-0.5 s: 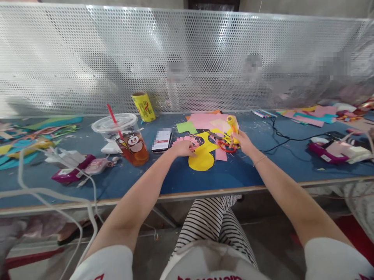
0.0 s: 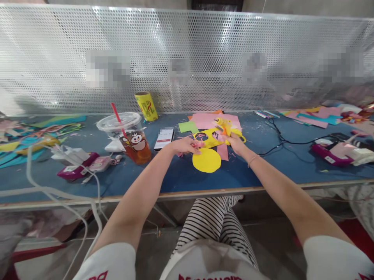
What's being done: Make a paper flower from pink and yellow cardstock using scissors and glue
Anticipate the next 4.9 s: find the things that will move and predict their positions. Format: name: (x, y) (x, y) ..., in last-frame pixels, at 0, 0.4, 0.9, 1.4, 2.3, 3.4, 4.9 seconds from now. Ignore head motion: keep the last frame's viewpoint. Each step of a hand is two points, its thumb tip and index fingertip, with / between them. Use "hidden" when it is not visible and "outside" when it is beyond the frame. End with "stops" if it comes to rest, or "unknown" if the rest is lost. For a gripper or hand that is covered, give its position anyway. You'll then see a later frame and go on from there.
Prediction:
yellow hot glue gun: (226, 128) (231, 130) (224, 136) (221, 137) (224, 138) (221, 137) (226, 139)
left hand: (201, 154)/(194, 152) (196, 148)/(202, 146) (203, 150)/(193, 151) stops
right hand: (222, 136)/(222, 134) (230, 139)/(232, 136) (225, 144)/(229, 138) (224, 145)/(227, 140) (229, 144)/(230, 139) (228, 143)/(229, 138) (233, 143)/(234, 140)

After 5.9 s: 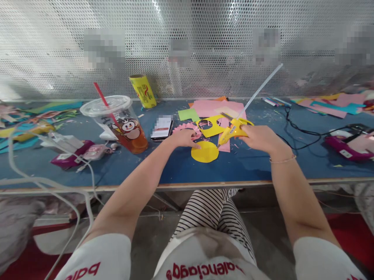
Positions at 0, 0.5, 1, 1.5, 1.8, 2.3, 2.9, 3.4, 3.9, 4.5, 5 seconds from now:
yellow hot glue gun: (233, 130) (229, 128) (230, 129) (232, 129) (232, 131) (228, 135) (229, 135) (230, 135) (221, 139) stops
right hand: (239, 138)/(242, 133) (234, 137)/(239, 129) (237, 136)/(239, 130) (239, 138)/(242, 133) (240, 139)/(242, 134) (236, 142)/(238, 138) (237, 142)/(240, 139) (239, 141)/(241, 138) (228, 143)/(230, 141) stops

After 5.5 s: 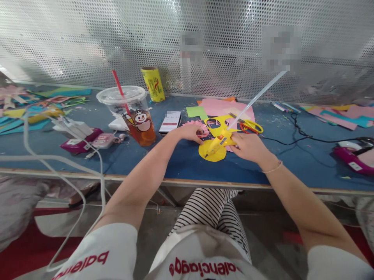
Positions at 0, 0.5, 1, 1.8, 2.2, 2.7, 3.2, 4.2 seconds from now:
yellow hot glue gun: (223, 139) (220, 137) (222, 138) (219, 134) (218, 134) (220, 132) (225, 130) (259, 114)
pleated pink paper ring: (196, 128) (195, 127) (195, 128) (196, 124) (195, 122) (195, 121) (196, 119) hidden
left hand: (204, 146)/(199, 139) (204, 146)/(199, 139) (203, 146)/(200, 139) (203, 137)/(196, 135) (202, 127)/(197, 129) (201, 126)/(195, 127) (200, 123)/(192, 123) unknown
right hand: (230, 145)/(230, 141) (228, 144)/(228, 141) (229, 144)/(229, 141) (227, 139)/(226, 135) (220, 141)/(227, 135) (226, 139)/(229, 135) (231, 136)/(234, 133) (260, 121)/(262, 118)

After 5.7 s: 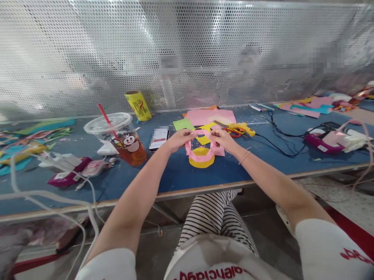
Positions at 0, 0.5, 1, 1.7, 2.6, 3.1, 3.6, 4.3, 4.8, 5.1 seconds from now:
pleated pink paper ring: (200, 146) (205, 123) (200, 128) (204, 142) (202, 152) (203, 154) stops
left hand: (198, 135)/(194, 138) (187, 122)/(190, 124) (192, 128)/(189, 127) (195, 141)/(192, 139) (192, 152)/(191, 150) (192, 154)/(191, 151) (192, 157)/(190, 153) (191, 156)/(197, 149) (191, 156)/(199, 146) (192, 155)/(201, 146)
right hand: (208, 136)/(211, 137) (217, 129)/(219, 127) (219, 132)/(214, 133) (211, 139)/(212, 134) (210, 149)/(210, 143) (210, 151)/(210, 144) (212, 152)/(210, 146) (211, 154)/(208, 148) (212, 152)/(204, 143) (210, 152)/(201, 148)

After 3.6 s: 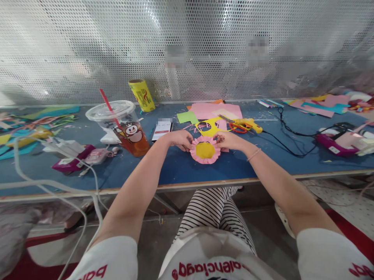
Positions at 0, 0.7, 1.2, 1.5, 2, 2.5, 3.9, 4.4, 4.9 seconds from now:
left hand: (194, 151)/(193, 147) (194, 150)/(200, 143) (194, 150)/(202, 140) (194, 149)/(205, 140) (194, 149)/(205, 140) (194, 147)/(203, 145) (200, 156)/(201, 147) (196, 160)/(199, 149) (195, 161)/(197, 149)
right hand: (215, 147)/(214, 141) (215, 149)/(211, 143) (215, 148)/(207, 138) (214, 147)/(205, 142) (214, 147)/(206, 147) (214, 148)/(205, 147) (211, 149)/(207, 148) (212, 162)/(204, 145) (205, 159)/(204, 142)

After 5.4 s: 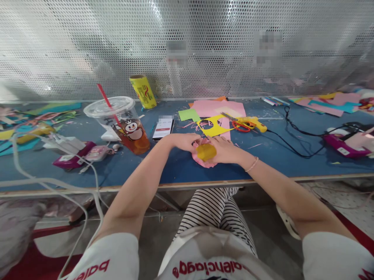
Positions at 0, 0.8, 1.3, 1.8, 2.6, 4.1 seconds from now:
pleated pink paper ring: (206, 152) (207, 152) (206, 152) (207, 152) (214, 145) (214, 139)
yellow cardstock circle: (206, 152) (207, 152) (207, 152) (207, 152) (213, 145) (214, 139)
left hand: (195, 154)/(199, 148) (194, 155)/(196, 147) (195, 155)/(196, 147) (197, 150)/(197, 143) (203, 140)/(205, 133) (211, 126)/(207, 128)
right hand: (206, 164)/(206, 138) (217, 156)/(206, 141) (216, 151)/(206, 141) (217, 151)/(211, 138) (219, 135)/(218, 124) (220, 128)/(221, 130)

